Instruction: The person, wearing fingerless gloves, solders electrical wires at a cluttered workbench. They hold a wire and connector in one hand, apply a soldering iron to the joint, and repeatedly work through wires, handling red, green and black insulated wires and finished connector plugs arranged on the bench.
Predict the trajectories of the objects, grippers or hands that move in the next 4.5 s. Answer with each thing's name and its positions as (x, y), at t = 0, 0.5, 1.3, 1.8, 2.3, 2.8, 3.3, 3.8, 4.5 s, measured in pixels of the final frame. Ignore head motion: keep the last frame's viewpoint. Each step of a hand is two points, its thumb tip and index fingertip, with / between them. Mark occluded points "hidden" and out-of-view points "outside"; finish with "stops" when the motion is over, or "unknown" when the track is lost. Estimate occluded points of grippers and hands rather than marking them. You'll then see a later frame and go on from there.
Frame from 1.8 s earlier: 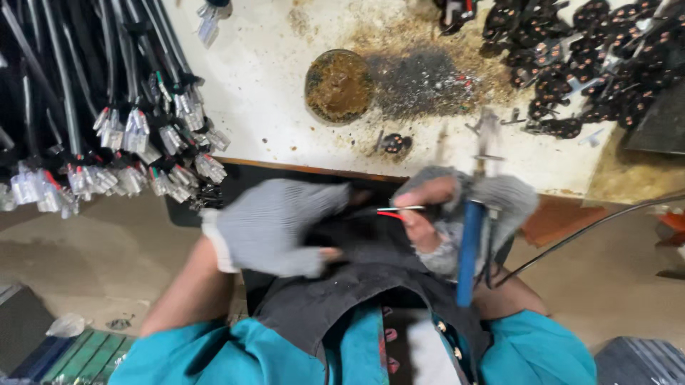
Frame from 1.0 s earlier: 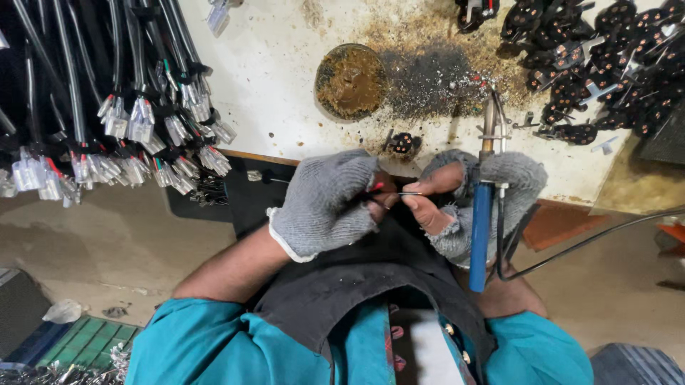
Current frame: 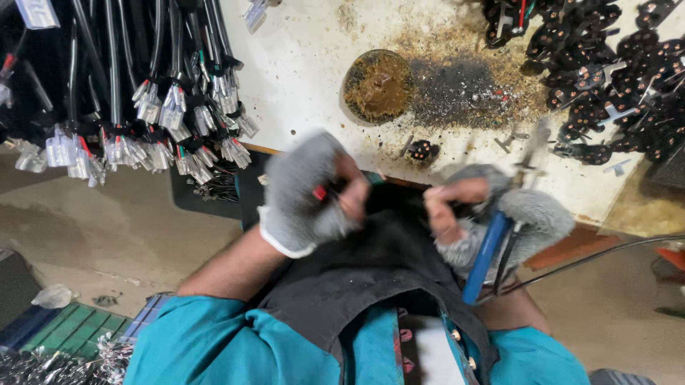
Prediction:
blue-handled soldering iron: (503, 214) (476, 183) (468, 227) (449, 238) (433, 228) (447, 234) (442, 230) (478, 231) (468, 185)
black cable with red and green wires: (324, 192) (310, 122) (374, 183) (379, 183) (379, 180) (379, 178) stops
round black switch with copper terminals: (421, 151) (419, 152) (408, 162) (410, 161) (410, 160) stops
left hand: (371, 178)/(355, 176) (343, 118)/(328, 119) (397, 187)/(390, 174) (401, 182)/(388, 168) (400, 180)/(387, 168) (400, 177)/(386, 166) (402, 179)/(389, 164) (401, 178)/(388, 164) (400, 186)/(389, 159)
right hand: (431, 197)/(439, 192) (425, 170)/(439, 160) (432, 240)/(452, 200) (422, 230)/(430, 217) (417, 223)/(431, 236) (426, 228)/(430, 214) (416, 213)/(426, 221) (435, 213)/(445, 205) (409, 179)/(431, 160)

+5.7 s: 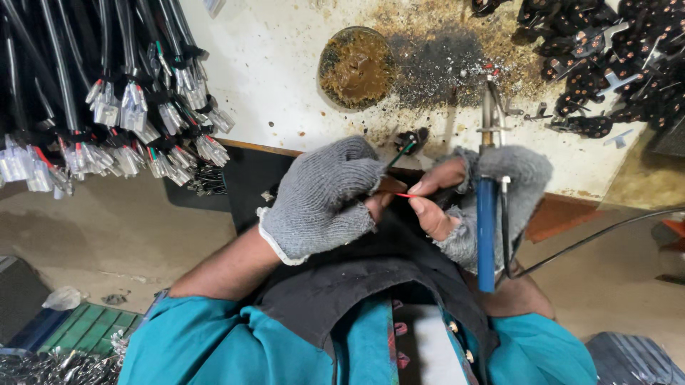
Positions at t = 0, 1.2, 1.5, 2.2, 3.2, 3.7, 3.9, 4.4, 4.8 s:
blue-handled soldering iron: (487, 184) (497, 182) (484, 203) (446, 173) (442, 226) (432, 222) (431, 220) (445, 226) (432, 224)
black cable with red and green wires: (377, 190) (287, 148) (367, 207) (379, 163) stops
round black switch with copper terminals: (408, 142) (280, 84) (411, 183) (392, 152) stops
left hand: (382, 204)/(388, 187) (346, 161)/(326, 158) (393, 238)/(379, 225) (374, 179)/(374, 152) (386, 166)/(378, 158) (381, 174)/(384, 155) stops
right hand: (415, 201)/(425, 191) (430, 169)/(438, 155) (401, 189)/(414, 164) (401, 171)/(415, 148) (408, 226)/(420, 203) (412, 219)/(431, 228) (414, 219)/(420, 209) (423, 223)/(430, 204) (414, 221)/(418, 219)

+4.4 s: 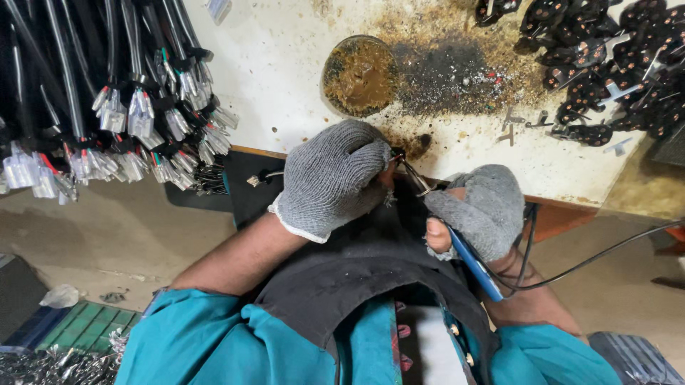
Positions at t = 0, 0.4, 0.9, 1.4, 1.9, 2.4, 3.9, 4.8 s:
blue-handled soldering iron: (447, 227) (434, 225) (434, 225) (648, 149) (522, 189) (472, 147) (475, 195) (450, 171)
black cable with red and green wires: (385, 166) (386, 167) (386, 168) (382, 163) (382, 158) (386, 160) (320, 181) outside
round black switch with copper terminals: hidden hidden hidden hidden hidden (438, 117) (426, 124) (412, 136)
left hand: (389, 174)/(388, 155) (385, 176)/(387, 155) (384, 175)/(386, 157) (391, 168)/(384, 158) (387, 170)/(383, 156) (388, 170)/(388, 155) (305, 193)/(307, 182) (148, 59)/(123, 45)
right hand: (425, 224)/(433, 205) (416, 221)/(420, 219) (413, 221)/(419, 209) (555, 111)/(658, 81) (468, 138)/(497, 129) (441, 135)/(444, 120) (420, 163)/(424, 152) (416, 150)/(420, 153)

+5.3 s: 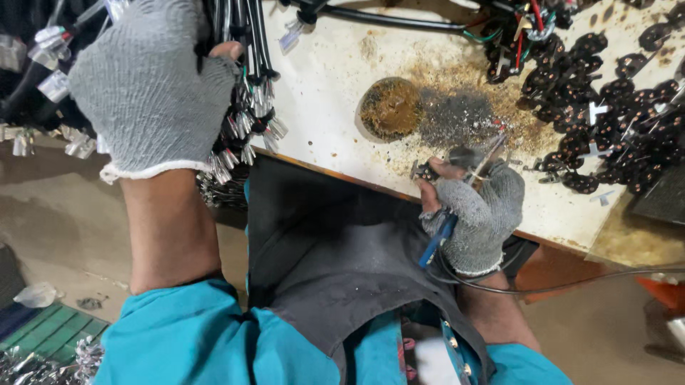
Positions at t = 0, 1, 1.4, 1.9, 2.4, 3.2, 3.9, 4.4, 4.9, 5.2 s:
blue-handled soldering iron: (460, 201) (473, 247) (500, 247) (501, 248) (499, 261) (493, 236) (468, 203) (470, 244) (451, 253) (434, 246)
black cable with red and green wires: (219, 48) (396, 226) (397, 218) (406, 221) (391, 220) (387, 215) (335, 136) (384, 196) stops
left hand: (232, 59)/(189, 37) (383, 261)/(391, 220) (397, 234)/(392, 220) (413, 235)/(422, 212) (415, 238)/(414, 237) (407, 226)/(404, 215) (360, 138)/(349, 138) (402, 209)/(395, 189) (399, 206)/(396, 181) (400, 203)/(397, 181)
right hand: (422, 182)/(434, 173) (444, 241)/(436, 233) (442, 236)/(427, 223) (433, 234)/(443, 224) (425, 247)/(433, 231) (424, 225)/(426, 215) (429, 192)/(440, 201) (430, 237)/(449, 215) (426, 246)/(437, 236) (418, 247)/(434, 253)

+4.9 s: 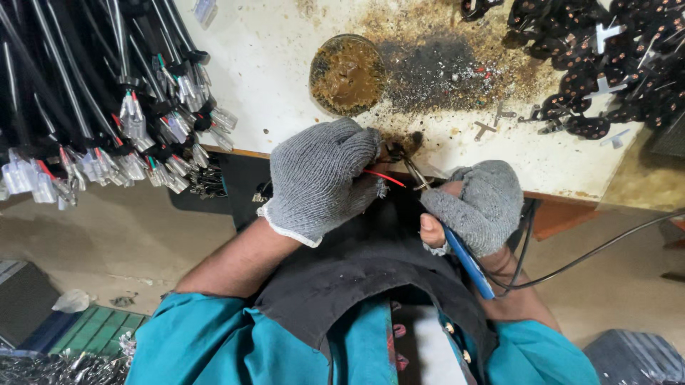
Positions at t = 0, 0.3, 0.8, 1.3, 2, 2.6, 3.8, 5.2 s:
blue-handled soldering iron: (443, 221) (426, 213) (441, 220) (430, 214) (476, 175) (456, 177) (488, 197) (472, 190)
black cable with red and green wires: (366, 171) (365, 171) (368, 171) (367, 170) (368, 170) (374, 164) (374, 193) (318, 198)
round black switch with copper terminals: (395, 151) (396, 151) (397, 152) (397, 150) (397, 150) (394, 145) (410, 181) (358, 166)
left hand: (379, 180)/(370, 154) (379, 177)/(371, 154) (380, 175)/(373, 155) (385, 170)/(374, 156) (385, 173)/(373, 154) (389, 176)/(370, 154) (383, 205)/(387, 187) (340, 209)/(329, 203)
right hand: (415, 218)/(426, 205) (409, 218)/(427, 221) (414, 211)/(422, 195) (411, 209)/(422, 221) (432, 162)/(460, 137) (394, 168)/(405, 163) (415, 203)/(421, 194) (407, 182)/(424, 157)

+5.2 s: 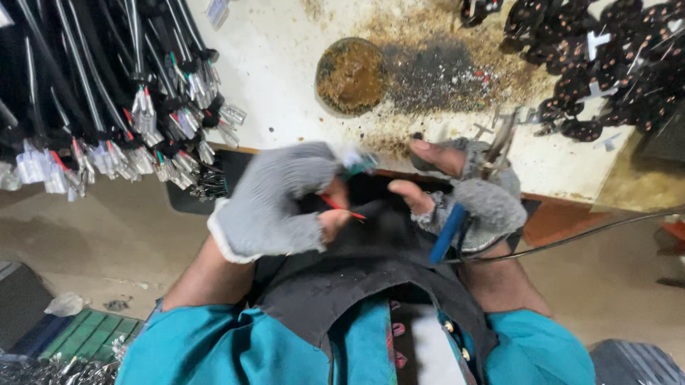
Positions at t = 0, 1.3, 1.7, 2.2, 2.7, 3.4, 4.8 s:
blue-handled soldering iron: (471, 190) (441, 173) (445, 184) (441, 222) (428, 216) (430, 218) (610, 173)
black cable with red and green wires: (321, 195) (375, 162) (377, 156) (382, 159) (381, 159) (380, 158) (379, 152)
round black switch with copper terminals: (361, 164) (389, 150) (393, 148) stops
left hand: (343, 205)/(332, 199) (378, 178)/(371, 154) (383, 168)/(375, 156) (385, 161)/(376, 156) (388, 163)/(381, 150) (389, 166)/(381, 153) (388, 160)/(376, 160)
right hand: (408, 182)/(424, 157) (398, 167)/(410, 155) (396, 189)/(421, 161) (415, 209)/(423, 205) (415, 214)/(430, 217) (415, 218)/(426, 219) (545, 135)/(589, 133)

